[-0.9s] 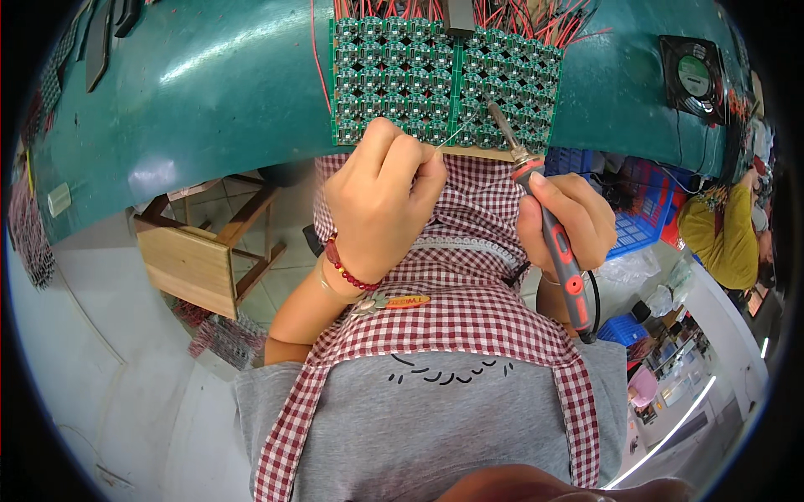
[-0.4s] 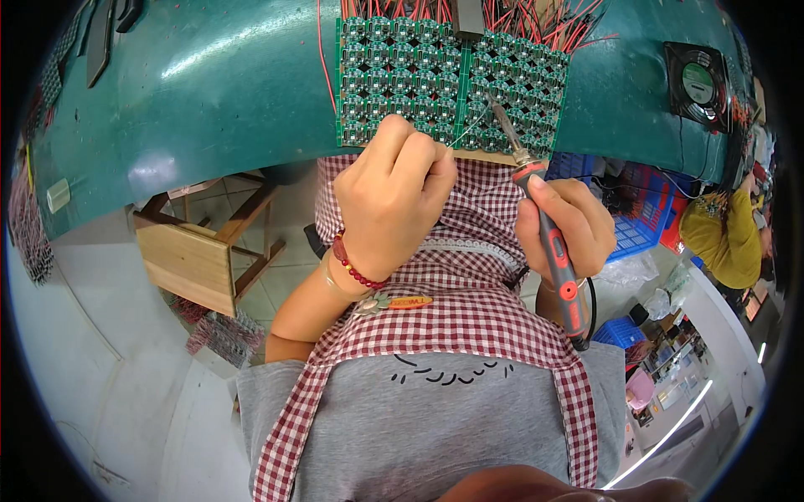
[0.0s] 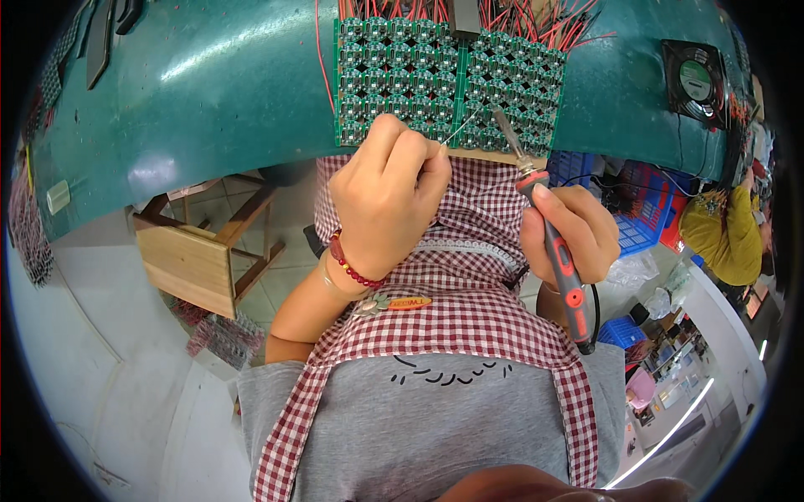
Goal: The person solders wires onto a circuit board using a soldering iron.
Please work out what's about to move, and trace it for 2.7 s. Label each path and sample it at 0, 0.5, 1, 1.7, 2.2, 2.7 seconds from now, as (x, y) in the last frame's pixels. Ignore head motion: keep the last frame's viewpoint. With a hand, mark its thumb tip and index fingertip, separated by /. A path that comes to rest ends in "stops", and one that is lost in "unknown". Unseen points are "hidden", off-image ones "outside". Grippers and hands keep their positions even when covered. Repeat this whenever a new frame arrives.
gray and red soldering iron: (551, 233) (546, 228) (559, 246) (531, 242) (548, 254) (536, 250)
thin silver solder wire: (461, 127) (468, 121) (463, 144) (470, 134) (465, 150) (469, 147)
left hand: (435, 148)/(425, 157) (436, 141)/(429, 149) (431, 163)/(426, 170) (443, 150)/(439, 156) (441, 165)/(438, 169) (448, 159)/(444, 163)
right hand: (528, 205)/(539, 185) (522, 199)/(531, 177) (535, 218)/(543, 201) (511, 215)/(516, 199) (526, 232)/(535, 215) (514, 227)/(517, 212)

